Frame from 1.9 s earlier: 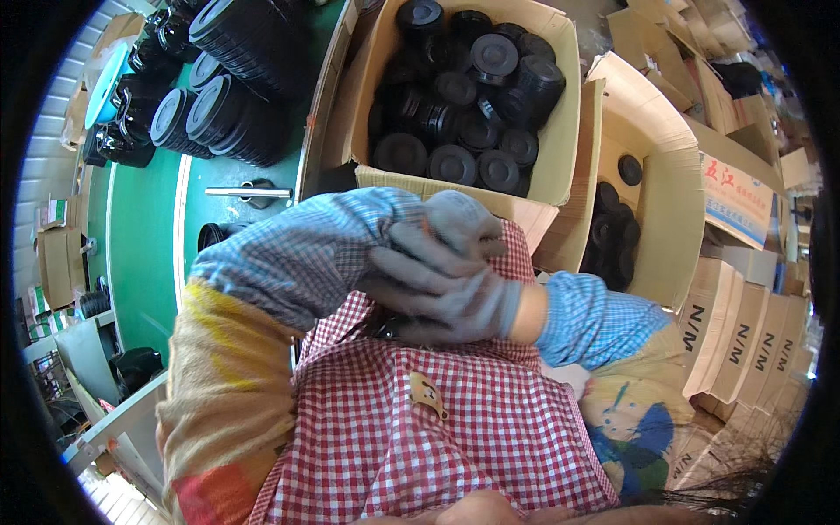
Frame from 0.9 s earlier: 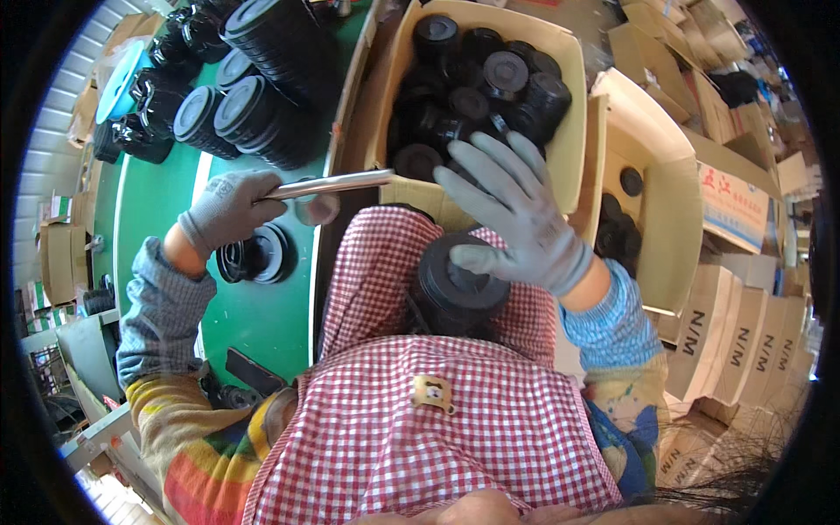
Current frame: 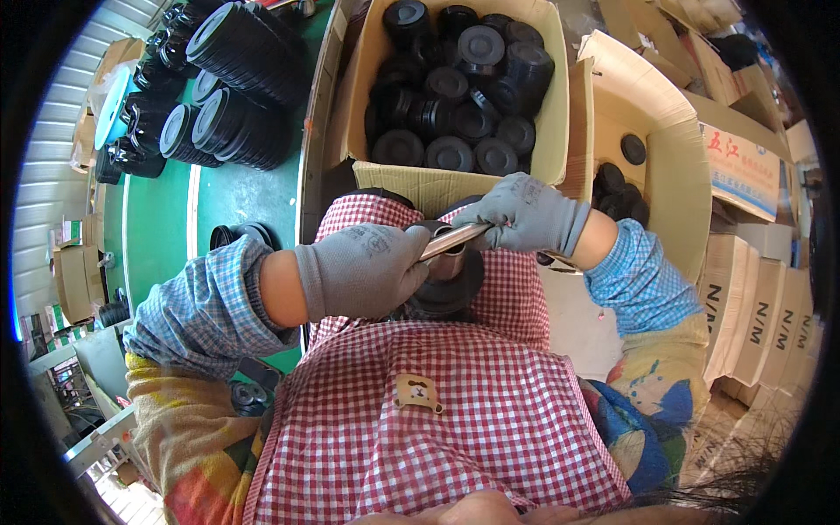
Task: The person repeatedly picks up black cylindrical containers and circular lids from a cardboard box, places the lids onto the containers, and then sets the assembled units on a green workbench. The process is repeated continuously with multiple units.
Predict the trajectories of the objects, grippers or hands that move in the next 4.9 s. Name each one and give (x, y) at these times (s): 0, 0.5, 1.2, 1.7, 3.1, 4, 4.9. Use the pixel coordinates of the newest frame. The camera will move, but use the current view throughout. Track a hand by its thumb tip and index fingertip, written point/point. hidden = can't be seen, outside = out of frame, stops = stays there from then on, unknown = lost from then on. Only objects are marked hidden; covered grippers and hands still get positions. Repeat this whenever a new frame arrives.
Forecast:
metal T-handle socket wrench: (448, 245) (439, 253) (435, 246) (407, 210) (267, 187) (259, 182) (259, 182)
black thermos jug: (434, 297) (434, 297) (434, 297) (434, 297) (141, 244) (141, 181) (141, 181)
black thermos jug: hidden hidden hidden hidden (131, 372) (128, 392) (208, 263)
round black plastic lid: (445, 274) (436, 268) (414, 246) (395, 240) hidden hidden hidden
left hand: (422, 273)/(411, 256) (418, 229)/(401, 236) (428, 151)/(431, 134) (502, 311)/(492, 289) (155, 261)/(152, 257) (131, 342)/(121, 357) (261, 267)/(241, 256)
right hand: (475, 245)/(454, 225) (461, 286)/(433, 217) (448, 246)/(389, 189) (411, 175)/(382, 208) (291, 184)/(301, 175) (479, 183)/(474, 176) (473, 229)/(462, 205)

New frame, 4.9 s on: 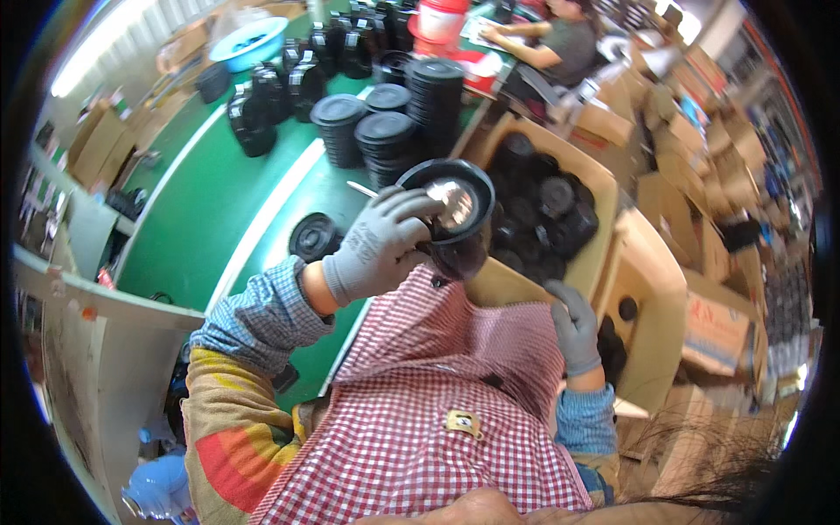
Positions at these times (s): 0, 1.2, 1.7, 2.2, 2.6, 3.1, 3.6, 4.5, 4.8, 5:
black thermos jug: (450, 223) (512, 338) (501, 338) (504, 326) (504, 326) (509, 337) (503, 335) (500, 344) stops
round black plastic lid: (385, 129) (385, 129) (385, 129) (384, 130) (517, 240) (566, 294) (554, 300) (513, 324) stops
left hand: (423, 259)/(425, 240) (495, 272)/(502, 271) (507, 304)/(518, 304) (378, 152)/(376, 132) (477, 242)/(490, 222) (513, 328)/(511, 300) (487, 328)/(508, 317) (510, 299)/(517, 309) stops
right hand: (555, 304)/(553, 288) (481, 385)/(503, 349) (556, 341)/(561, 322) (552, 311)/(546, 297) (584, 268)/(562, 248) (580, 303)/(591, 290) (581, 303)/(563, 294) (525, 326)/(534, 334) stops

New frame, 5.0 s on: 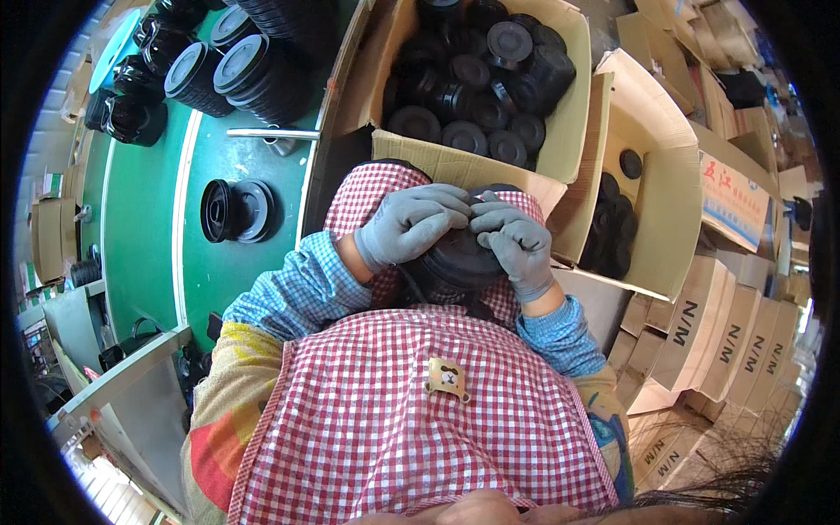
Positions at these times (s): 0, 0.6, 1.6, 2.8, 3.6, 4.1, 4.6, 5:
black thermos jug: (448, 277) (448, 277) (443, 257) (449, 252) (455, 255) (359, 195) (433, 226) (466, 268)
round black plastic lid: (463, 249) (468, 243) (246, 171) (216, 83) stops
round black plastic lid: (218, 211) (218, 211) hidden (213, 211) (559, 194) (569, 220) (582, 221) (525, 218)
left hand: (445, 218)/(461, 224) (443, 235)/(459, 221) (208, 173)/(234, 149) (191, 217)/(188, 211) (421, 295)/(426, 273) (294, 203)/(318, 196) (394, 259)/(389, 229) (440, 302)/(439, 286)
right hand: (484, 240)/(493, 248) (491, 234)/(476, 214) (462, 264)/(459, 226) (523, 201)/(515, 178) (579, 220)/(586, 200) (598, 241)/(582, 216) (608, 249)/(596, 219) (563, 264)/(542, 213)

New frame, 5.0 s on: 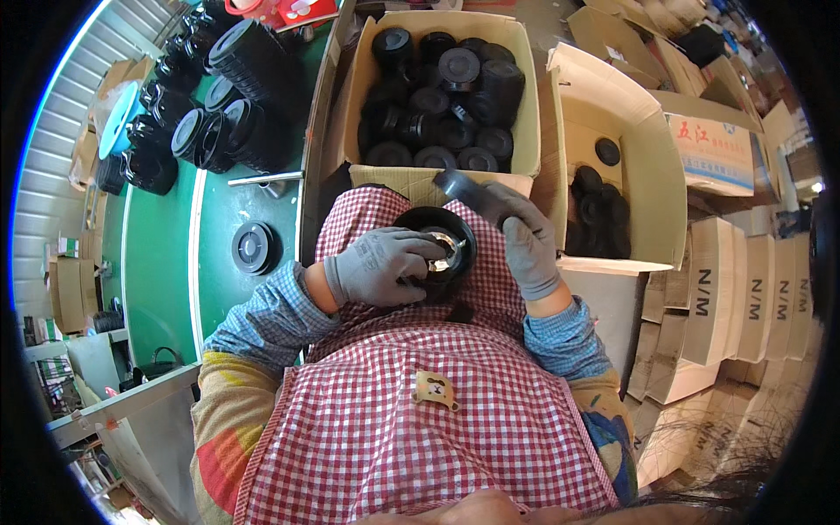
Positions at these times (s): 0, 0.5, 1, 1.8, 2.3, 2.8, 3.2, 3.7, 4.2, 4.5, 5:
black thermos jug: (433, 257) (404, 254) stops
round black plastic lid: (472, 198) (426, 228) (430, 246) (426, 239) (409, 248) (424, 238) (424, 240) hidden hidden hidden (410, 228)
left hand: (418, 295)/(414, 279) (383, 204)/(404, 200) (406, 220)/(428, 222) (410, 223)/(423, 201) (405, 214)/(404, 176) (424, 191)/(440, 185) (429, 221)/(448, 209) (436, 203)/(441, 184) (457, 202)/(451, 202) (463, 217)/(457, 210) (421, 173)/(422, 164)
right hand: (512, 226)/(489, 192) (452, 254)/(436, 225) (448, 244)/(442, 245) (446, 228)/(441, 215) (412, 286)/(418, 218) (438, 271)/(407, 201) (436, 263)/(407, 210) (384, 288)/(349, 249) (406, 292)/(373, 258) (400, 293)/(367, 255) (408, 252)/(386, 206)

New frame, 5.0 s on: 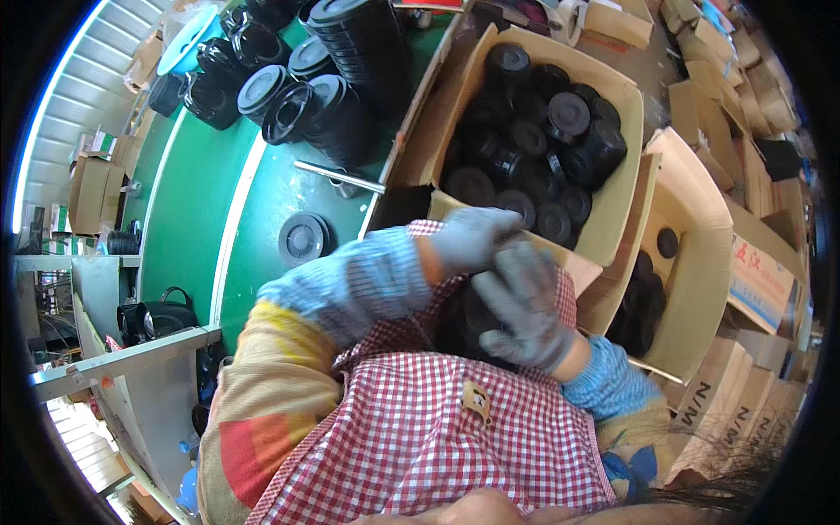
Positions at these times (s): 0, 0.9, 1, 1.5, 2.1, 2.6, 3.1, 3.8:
metal T-handle socket wrench: (341, 179) (519, 275) (517, 293) (507, 305) (499, 300) (557, 260) (469, 184) (320, 194)
black thermos jug: (470, 328) (470, 328) (470, 328) (470, 328) (470, 328) (485, 328) (333, 260) (206, 141)
round black plastic lid: (488, 304) (499, 325) (499, 325) (508, 328) (497, 315) (500, 304) (315, 258) hidden
left hand: (515, 244)/(517, 231) (457, 268)/(468, 237) (465, 292)/(476, 268) (462, 331)/(460, 311) (484, 260)/(468, 263) (445, 319)/(474, 309) (323, 298)/(317, 282) (215, 150)/(213, 152)
right hand: (483, 338)/(476, 280) (562, 292)/(560, 259) (557, 302)/(551, 274) (538, 298)/(527, 273) (526, 369)/(511, 290) (580, 294)/(585, 254) (504, 218)/(498, 170) (375, 220)/(346, 185)

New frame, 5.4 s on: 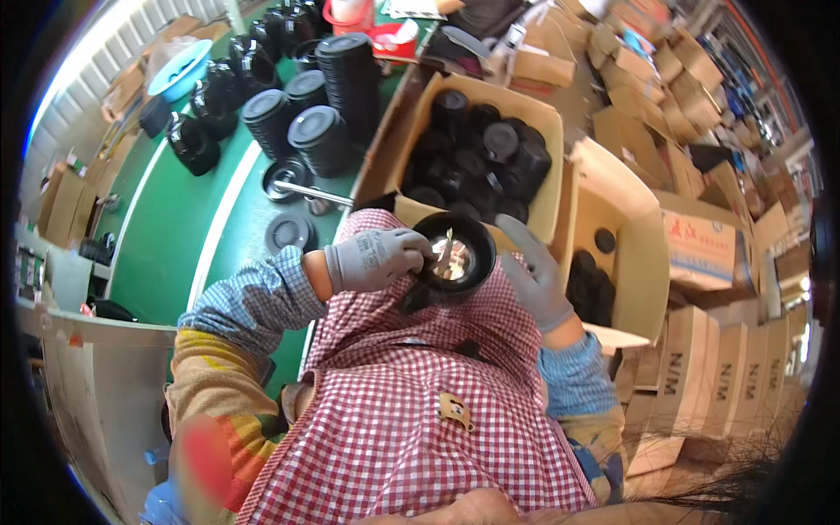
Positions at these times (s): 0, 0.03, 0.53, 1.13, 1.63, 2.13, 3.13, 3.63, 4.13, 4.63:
black thermos jug: (449, 262) (455, 270) (462, 297) (474, 288) (474, 288) (476, 306) (461, 306) stops
round black plastic lid: (286, 180) (286, 180) (286, 180) (246, 206) (492, 243) (476, 268) (468, 302) (467, 288) (472, 282) (462, 283)
left hand: (405, 268)/(412, 265) (410, 278)/(418, 275) (396, 259)/(409, 239) (229, 197)/(223, 198) (462, 243)/(463, 205) (453, 327)/(460, 301) (459, 274)/(469, 280) (469, 294)/(472, 232) (467, 280)/(461, 227) (459, 279)/(460, 249)
right hand: (505, 258)/(503, 230) (499, 260)/(496, 233) (472, 310)/(459, 271) (526, 273)/(527, 248) (543, 238)/(510, 226) (506, 282)/(495, 266) (481, 300)/(492, 305) (478, 308)/(474, 274) (474, 326)/(469, 285) (474, 339)/(475, 279)

